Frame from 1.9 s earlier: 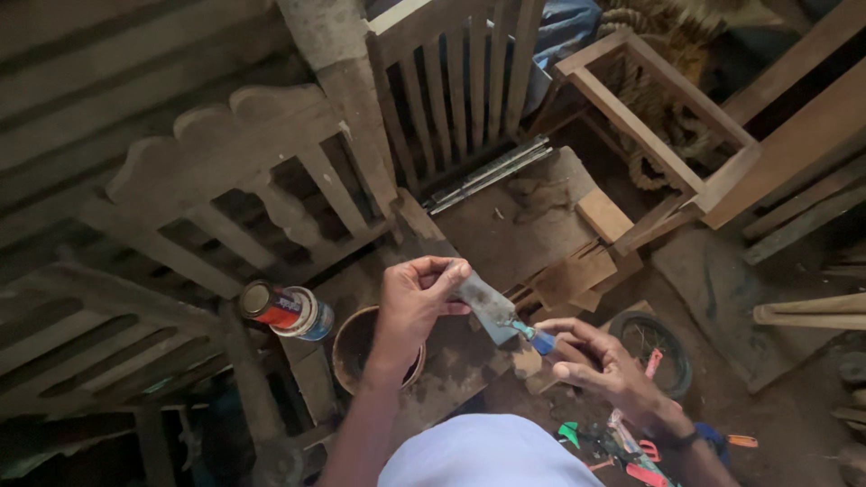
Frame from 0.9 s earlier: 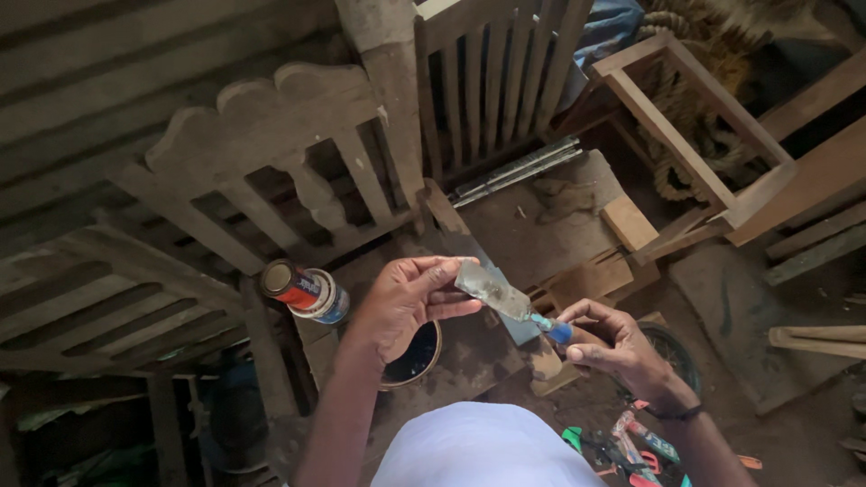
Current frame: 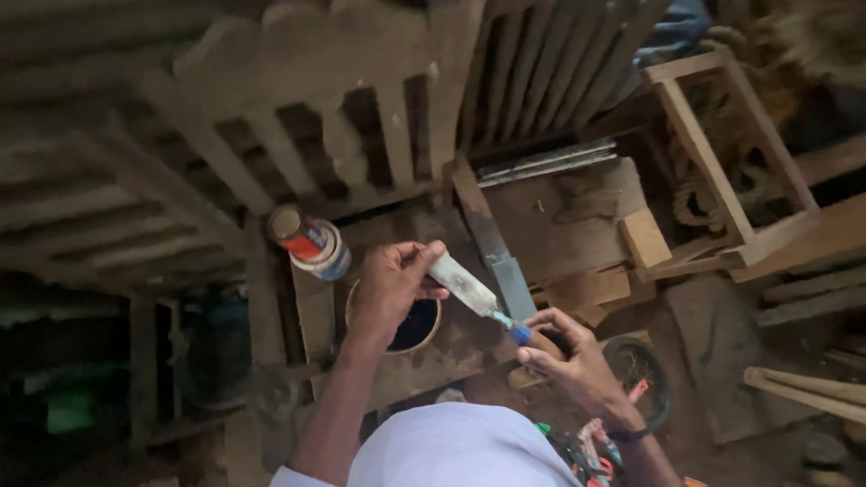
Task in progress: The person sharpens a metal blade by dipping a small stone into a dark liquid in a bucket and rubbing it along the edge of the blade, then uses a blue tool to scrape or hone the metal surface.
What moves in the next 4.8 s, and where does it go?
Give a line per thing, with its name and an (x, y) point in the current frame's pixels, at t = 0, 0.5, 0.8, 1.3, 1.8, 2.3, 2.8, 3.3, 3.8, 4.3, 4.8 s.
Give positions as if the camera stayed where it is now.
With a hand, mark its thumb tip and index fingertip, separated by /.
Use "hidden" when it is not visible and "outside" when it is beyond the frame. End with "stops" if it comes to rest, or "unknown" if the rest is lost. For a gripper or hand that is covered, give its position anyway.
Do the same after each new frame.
chisel with blue collar and wooden handle: (499, 317) (456, 301) (449, 299) (423, 310) (457, 349) (552, 330) (561, 339) (556, 371) (559, 368) (565, 383) (558, 390)
left hand: (437, 244)/(445, 256) (390, 272)/(399, 284) (394, 272)/(402, 289) (424, 331)/(418, 293) (395, 311)/(392, 316) (512, 305)/(517, 285) (543, 336)/(535, 296) (540, 356)/(534, 320) (531, 353)/(542, 321) (552, 374)/(547, 337) (542, 378)/(538, 340)
right hand: (521, 353)/(523, 333) (475, 327)/(485, 315) (468, 325)/(476, 311) (440, 326)/(444, 326) (494, 365)/(480, 386) (571, 357)/(568, 354) (582, 360)/(574, 352) (572, 371)/(559, 362) (574, 381)/(567, 364) (586, 406)/(573, 390) (574, 408)/(565, 392)

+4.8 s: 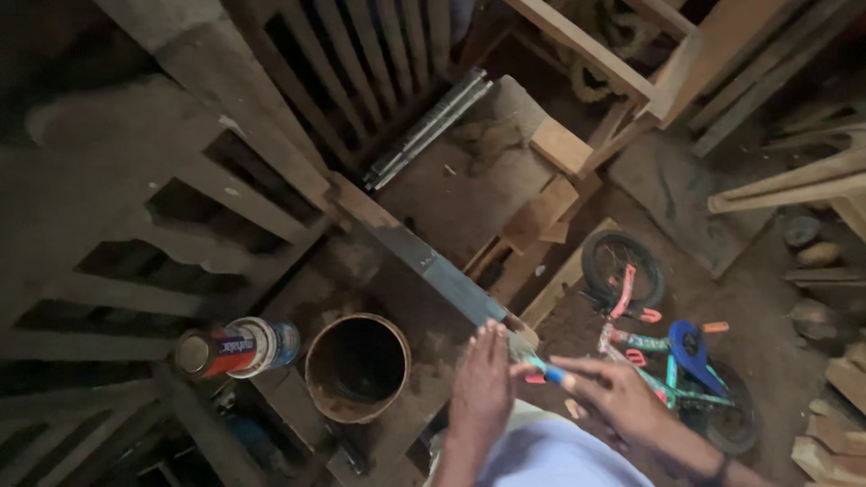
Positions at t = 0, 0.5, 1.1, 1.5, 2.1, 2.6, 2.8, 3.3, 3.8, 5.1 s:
chisel with blue collar and wooden handle: (537, 364) (530, 347) (530, 353) (486, 320) (498, 338) (483, 319) (539, 359) (543, 363) (533, 349) (519, 323)
left hand: (517, 360)/(495, 324) (508, 343)/(492, 310) (521, 351)/(489, 315) (469, 320)/(449, 287) (484, 336)/(456, 304) (469, 321)/(448, 294) (516, 358)/(509, 331) (522, 358)/(497, 318) (525, 352)/(488, 312) (495, 334)/(504, 320)
right hand: (558, 376)/(545, 361) (550, 359)/(533, 344) (557, 367)/(546, 353) (504, 330)/(489, 317) (528, 353)/(515, 340) (506, 331)/(491, 319) (549, 360)/(536, 341) (569, 381)/(560, 368) (557, 366)/(541, 347) (542, 333)/(530, 322)

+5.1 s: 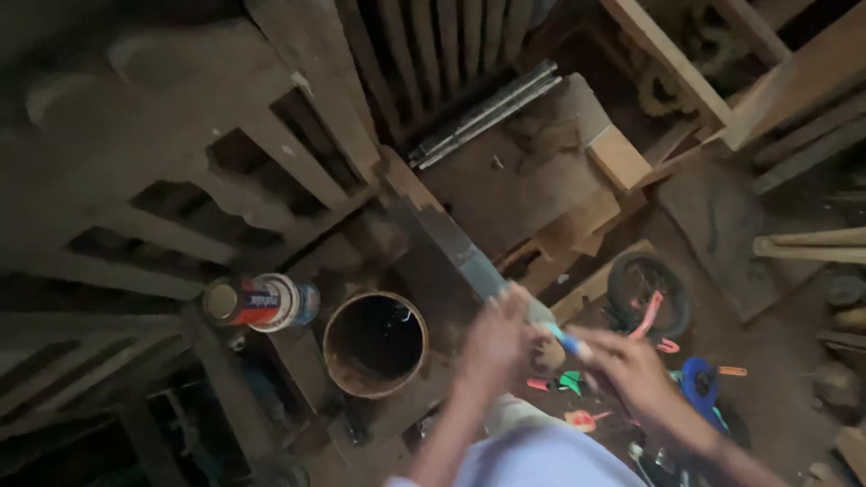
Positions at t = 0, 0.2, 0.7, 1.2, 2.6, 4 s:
chisel with blue collar and wooden handle: (556, 333) (513, 291) (524, 290) (538, 305) (546, 341) (510, 297)
left hand: (528, 339)/(540, 327) (501, 292)/(491, 262) (509, 290)/(493, 258) (516, 304)/(504, 268) (531, 352)/(530, 329) (498, 298)/(476, 270)
right hand: (582, 348)/(568, 335) (547, 313)/(531, 301) (551, 305)/(537, 293) (570, 325)/(556, 313) (573, 356)/(557, 342) (542, 312)/(529, 300)

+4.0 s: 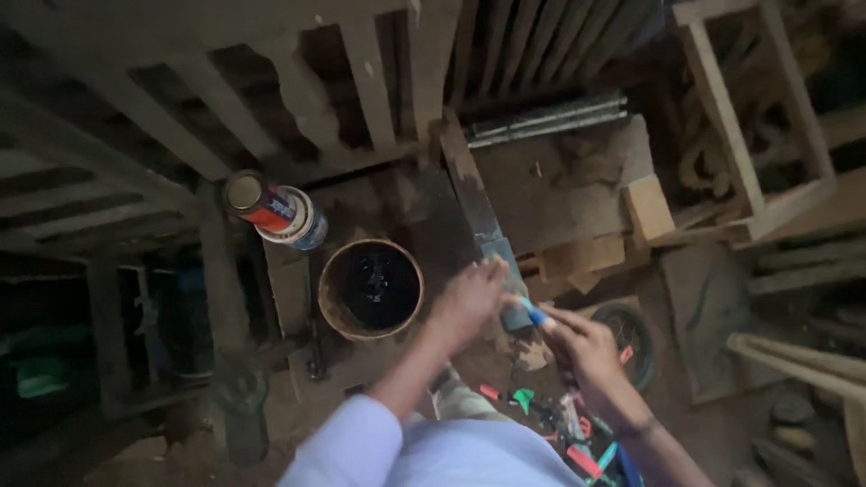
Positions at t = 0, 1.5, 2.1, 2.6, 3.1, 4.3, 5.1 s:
chisel with blue collar and wooden handle: (525, 304) (542, 384) (554, 381) (553, 376) (539, 266) (585, 331) (580, 332)
left hand: (515, 302)/(501, 270) (525, 368)/(509, 322) (539, 368)/(516, 319) (539, 364)/(522, 318) (494, 236)/(460, 178) (551, 233)/(565, 241) (538, 255)/(542, 263)
right hand: (553, 328)/(541, 314) (558, 396)/(553, 374) (577, 396)/(566, 373) (574, 377)/(568, 358) (564, 305)/(550, 280) (577, 364)/(589, 331) (585, 356)/(582, 327)

